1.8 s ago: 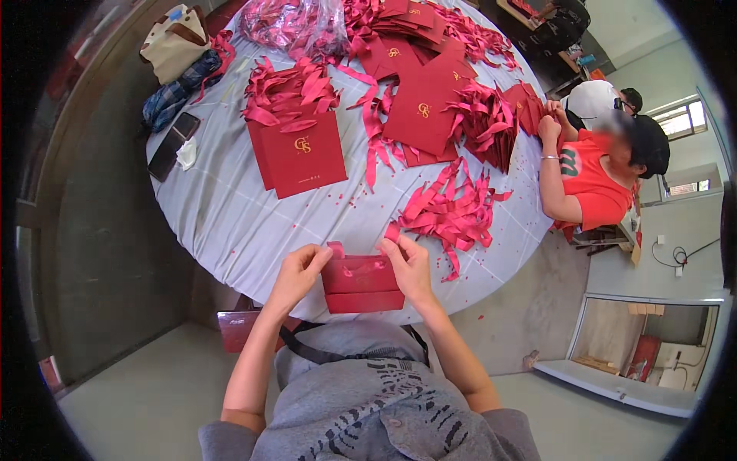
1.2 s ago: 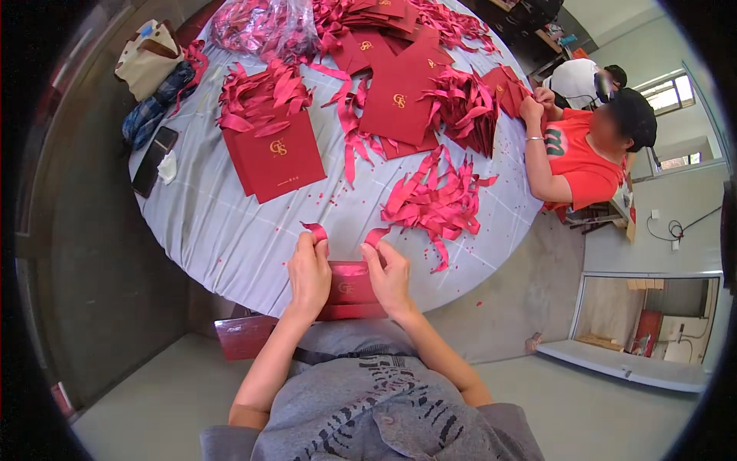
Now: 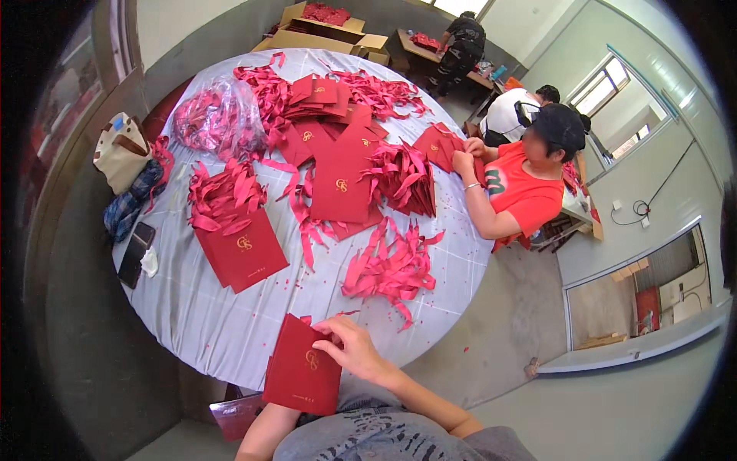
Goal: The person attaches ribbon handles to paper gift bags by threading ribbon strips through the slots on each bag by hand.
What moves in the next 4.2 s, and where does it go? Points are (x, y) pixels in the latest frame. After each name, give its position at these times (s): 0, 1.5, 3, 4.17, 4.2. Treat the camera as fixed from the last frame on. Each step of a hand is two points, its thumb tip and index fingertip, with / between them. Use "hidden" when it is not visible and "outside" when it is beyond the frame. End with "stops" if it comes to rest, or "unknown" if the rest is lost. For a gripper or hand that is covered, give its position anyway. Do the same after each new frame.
red paper gift bag: (305, 366) (293, 331) (304, 339) (300, 340) (299, 342)
pink ribbon strip: (309, 320) (295, 316) (294, 291) (273, 294) (271, 296)
pink ribbon strip: hidden hidden (348, 281) (367, 318) (367, 320)
left hand: (303, 332)/(319, 334) (280, 352)/(288, 338) (271, 341)/(269, 343) (268, 353)/(266, 345) (268, 354)/(266, 345)
right hand: (315, 345)/(317, 328) (313, 341)/(306, 331) (346, 277)/(353, 281) (348, 277)/(355, 275) (349, 277)/(357, 275)

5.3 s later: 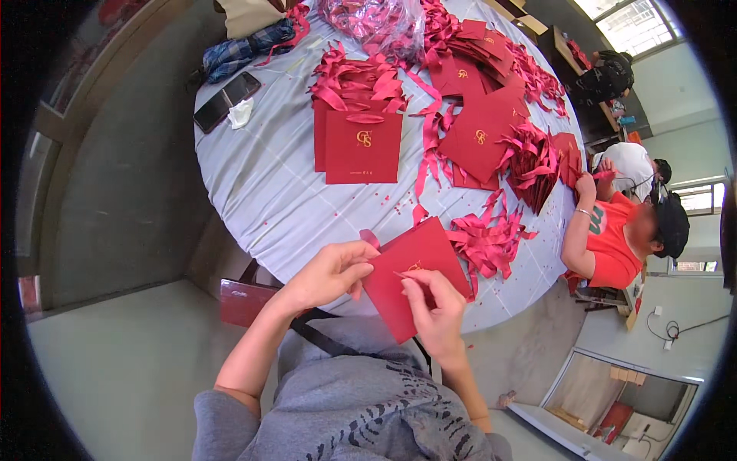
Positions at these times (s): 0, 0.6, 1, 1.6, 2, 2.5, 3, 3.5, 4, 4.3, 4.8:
red paper gift bag: (415, 274) (411, 261) (409, 252) (399, 257) (384, 274) (389, 273) (399, 275) (390, 263) (391, 259) (380, 261) (381, 263)
pink ribbon strip: (370, 239) (371, 229) (379, 227) (379, 233) (387, 245) (385, 237) (388, 245) (376, 238) (417, 221) (407, 214) (404, 211)
pink ribbon strip: (408, 287) (402, 286) (391, 300) (400, 287) (387, 303) (386, 297) (377, 245) (366, 241) (380, 271) (412, 260) (398, 260)
left hand: (372, 266)/(380, 265) (381, 272)/(381, 261) (383, 274)/(389, 261) (376, 277)/(386, 260) (374, 279)/(381, 264) (382, 285)/(385, 277) (382, 290)/(387, 282) (376, 275)/(380, 267) (366, 258)/(368, 250) (356, 246)/(354, 234) (361, 229)/(366, 219)
right hand: (408, 281)/(412, 274) (398, 278)/(402, 276) (394, 277)/(394, 281) (395, 273)/(403, 264) (395, 268)/(395, 266) (390, 252)/(390, 252) (371, 208)/(370, 211) (412, 233)/(415, 228) (397, 295)/(387, 286) (457, 289)/(450, 267) (433, 274)/(422, 272)

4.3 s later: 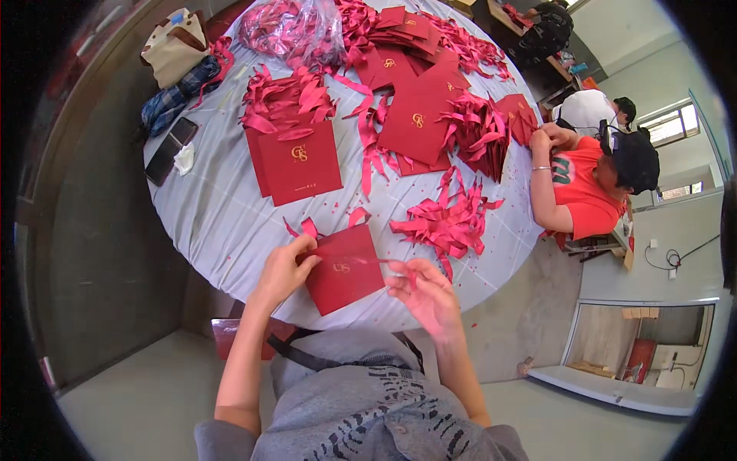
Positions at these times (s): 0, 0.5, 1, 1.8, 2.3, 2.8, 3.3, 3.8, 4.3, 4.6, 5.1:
red paper gift bag: (343, 269) (345, 271) (341, 278) (371, 292) (373, 289) (375, 291) (378, 293) (379, 266) (367, 265) (365, 265) (359, 273)
pink ribbon strip: (358, 217) (355, 215) (358, 223) (379, 231) (382, 232) (380, 236) (378, 235) (379, 231) (365, 233) (367, 237) (383, 247)
pink ribbon strip: (366, 262) (357, 264) (355, 290) (382, 314) (380, 313) (383, 313) (382, 317) (376, 310) (365, 307) (368, 306) (374, 294)
left hand: (316, 260)/(311, 249) (318, 242)/(320, 232) (340, 251)/(340, 243) (367, 264)/(374, 258) (371, 271)/(377, 262) (370, 270)/(374, 261) (374, 269)/(381, 268) (372, 271)/(375, 256) (362, 269)/(366, 258) (364, 270)/(370, 257) (369, 281)/(371, 262)
right hand: (419, 280)/(407, 260) (395, 269)/(385, 270) (386, 268)/(375, 269) (390, 283)/(389, 287) (386, 279)/(390, 285) (390, 281)/(394, 288) (390, 283)/(396, 290) (383, 275)/(390, 283) (373, 270)/(378, 277) (372, 266)/(372, 272) (388, 265)/(390, 257)

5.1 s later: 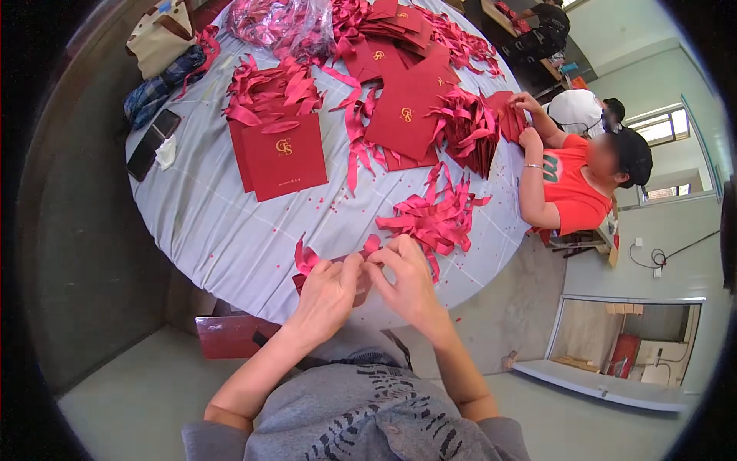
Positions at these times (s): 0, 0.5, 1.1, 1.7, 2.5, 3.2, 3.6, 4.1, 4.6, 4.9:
red paper gift bag: (346, 272) (351, 275) (362, 278) (356, 278) (351, 290) (360, 290) stops
pink ribbon strip: (362, 293) (371, 290) (388, 242) (382, 253) (378, 271) (389, 266) (389, 261) (392, 260) stops
left hand: (356, 279)/(358, 260) (365, 288)/(366, 276) (366, 291)/(366, 280) (370, 294)/(367, 288) (370, 307)/(369, 304) (368, 308)/(368, 307) (377, 307)/(369, 308) stops
right hand: (376, 263)/(378, 255) (376, 274)/(376, 271) (399, 218)/(398, 219) (380, 270)/(377, 260) (385, 272)/(381, 277) (397, 247)/(385, 247) (398, 252)/(424, 214) (384, 265)/(392, 238) (395, 256)/(397, 237) (405, 244)/(403, 231)

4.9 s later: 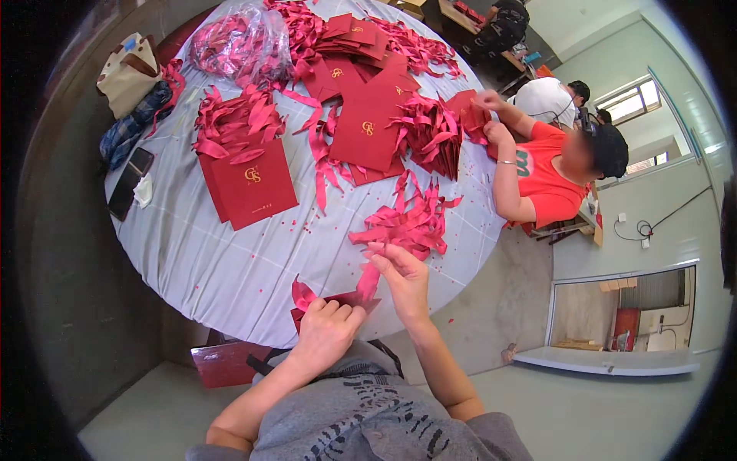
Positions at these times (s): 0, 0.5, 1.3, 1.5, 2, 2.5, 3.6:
red paper gift bag: (339, 307) (338, 306) (334, 305) (329, 311) (328, 313) (332, 317) (322, 314)
pink ribbon strip: (370, 278) (371, 277) (341, 293) (334, 297) (314, 276) (324, 274) (317, 286)
left hand: (363, 320)/(350, 323) (363, 320)/(349, 322) (287, 276)/(285, 276) (296, 291)/(293, 292) (321, 296)/(320, 275) (326, 304)/(326, 287) (313, 295)/(314, 280)
right hand: (376, 257)/(373, 245) (385, 249)/(383, 238) (363, 269)/(359, 280) (359, 273)/(359, 285) (331, 278)/(338, 269) (324, 273)/(324, 274) (328, 297)/(328, 286)

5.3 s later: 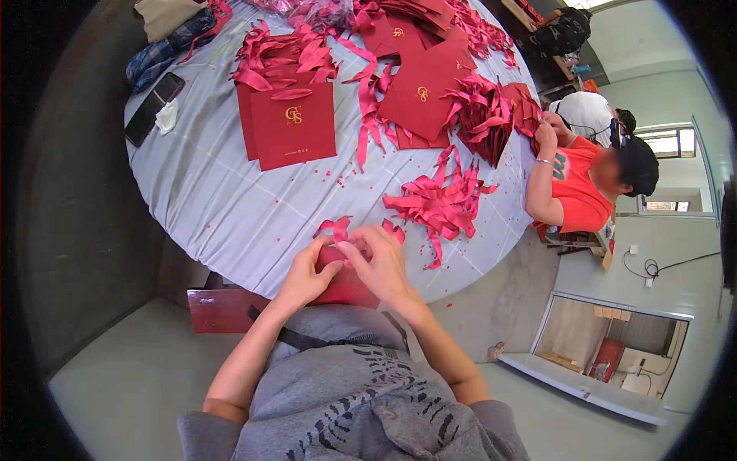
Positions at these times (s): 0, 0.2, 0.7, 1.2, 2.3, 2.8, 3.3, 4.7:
pink ribbon strip: (341, 236) (337, 236) (338, 236) (333, 236) (339, 223) (328, 227) (319, 221) (350, 251)
left hand: (339, 262)/(336, 242) (345, 268)/(340, 242) (345, 263)/(340, 258) (347, 263)/(343, 252) (341, 259)/(337, 252) (340, 259)/(336, 250) (335, 256)/(332, 243) (332, 187)/(338, 188)
right hand: (344, 246)/(352, 243) (341, 242)/(350, 240) (342, 235)/(343, 230) (338, 236)/(345, 242) (340, 204)/(346, 196) (334, 238)/(340, 234) (329, 223)/(333, 223) (368, 255)/(366, 253)

